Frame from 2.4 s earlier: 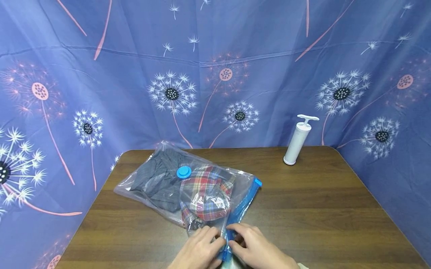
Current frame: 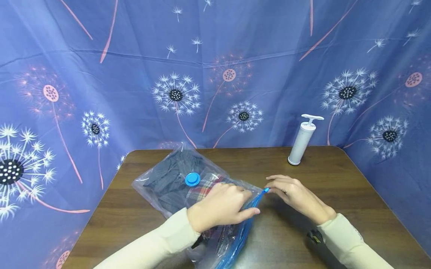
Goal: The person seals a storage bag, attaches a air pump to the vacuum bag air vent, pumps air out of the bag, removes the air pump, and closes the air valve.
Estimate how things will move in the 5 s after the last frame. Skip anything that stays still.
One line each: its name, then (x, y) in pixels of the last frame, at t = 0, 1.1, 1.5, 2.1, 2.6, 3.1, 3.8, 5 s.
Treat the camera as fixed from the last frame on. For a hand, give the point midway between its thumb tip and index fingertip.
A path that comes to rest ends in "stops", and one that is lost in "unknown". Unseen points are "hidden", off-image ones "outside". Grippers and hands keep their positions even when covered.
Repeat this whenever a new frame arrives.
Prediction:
left hand: (256, 211) (267, 198) (264, 200) (261, 203) (263, 202) (260, 206) (255, 214) (248, 216)
right hand: (273, 193) (274, 196) (271, 195) (270, 197) (269, 199) (272, 197) (270, 196) (260, 206)

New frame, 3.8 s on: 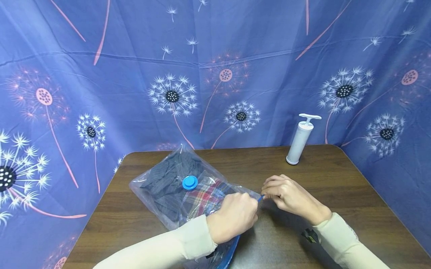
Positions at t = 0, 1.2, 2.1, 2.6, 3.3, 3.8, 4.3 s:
left hand: (254, 216) (247, 218) (243, 229) (241, 233) (240, 237) (243, 244) (245, 243)
right hand: (269, 197) (259, 207) (262, 207) (262, 207) (263, 205) (265, 202) (268, 199)

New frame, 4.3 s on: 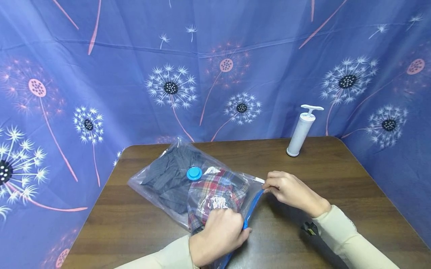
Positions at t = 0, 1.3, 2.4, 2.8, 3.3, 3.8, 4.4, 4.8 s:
left hand: (246, 234) (247, 222) (245, 223) (245, 229) (242, 242) unknown
right hand: (270, 191) (254, 209) (256, 206) (257, 205) (257, 204) (261, 200) (264, 199) (270, 203)

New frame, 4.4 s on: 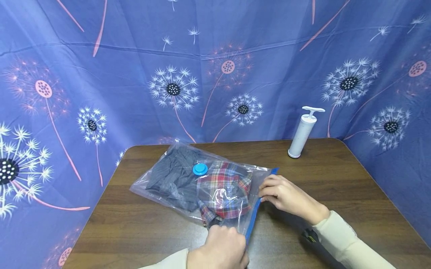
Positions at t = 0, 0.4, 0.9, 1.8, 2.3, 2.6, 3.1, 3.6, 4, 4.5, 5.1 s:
clear vacuum storage bag with clothes: (205, 191) (206, 191) (207, 191) (209, 190) (212, 189) (222, 186) (229, 185) stops
round blue valve cap: (200, 170) (200, 170) (200, 169) (201, 169) (203, 169) (211, 168) (217, 170) stops
left hand: (243, 258) (240, 268) (216, 243) (156, 175) (155, 181) (163, 194) (165, 204) (162, 204) (160, 199) (178, 180) (206, 181)
right hand: (265, 200) (270, 204) (275, 205) (269, 212) (274, 215) (288, 195) (296, 185) (300, 190) (300, 188) (292, 173) (246, 171)

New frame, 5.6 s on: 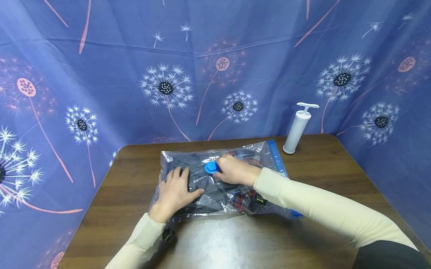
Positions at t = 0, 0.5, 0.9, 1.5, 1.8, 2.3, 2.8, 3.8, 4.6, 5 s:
round blue valve cap: (211, 167) (211, 168) (211, 168) (211, 167) (211, 167) (210, 168) (211, 166) (210, 168) (270, 172) (302, 167)
right hand: (219, 173) (216, 173) (216, 173) (211, 167) (214, 170) (210, 171) (215, 171) (211, 167) (270, 172) (304, 169)

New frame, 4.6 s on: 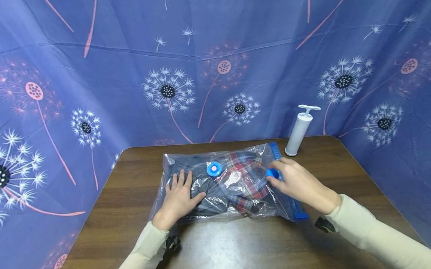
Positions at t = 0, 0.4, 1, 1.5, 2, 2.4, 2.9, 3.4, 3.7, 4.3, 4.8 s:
round blue valve cap: (273, 174) (304, 170) (323, 180) (323, 181) stops
white hand air pump: (298, 133) (298, 133) (298, 133) (298, 133) (298, 133) (298, 133) (298, 133) (297, 133) (298, 133) (302, 130) (276, 107)
right hand: (273, 174) (306, 171) (329, 182) (329, 182) (327, 184) (326, 166) (317, 127) (307, 123) (304, 126) (308, 120) (281, 97)

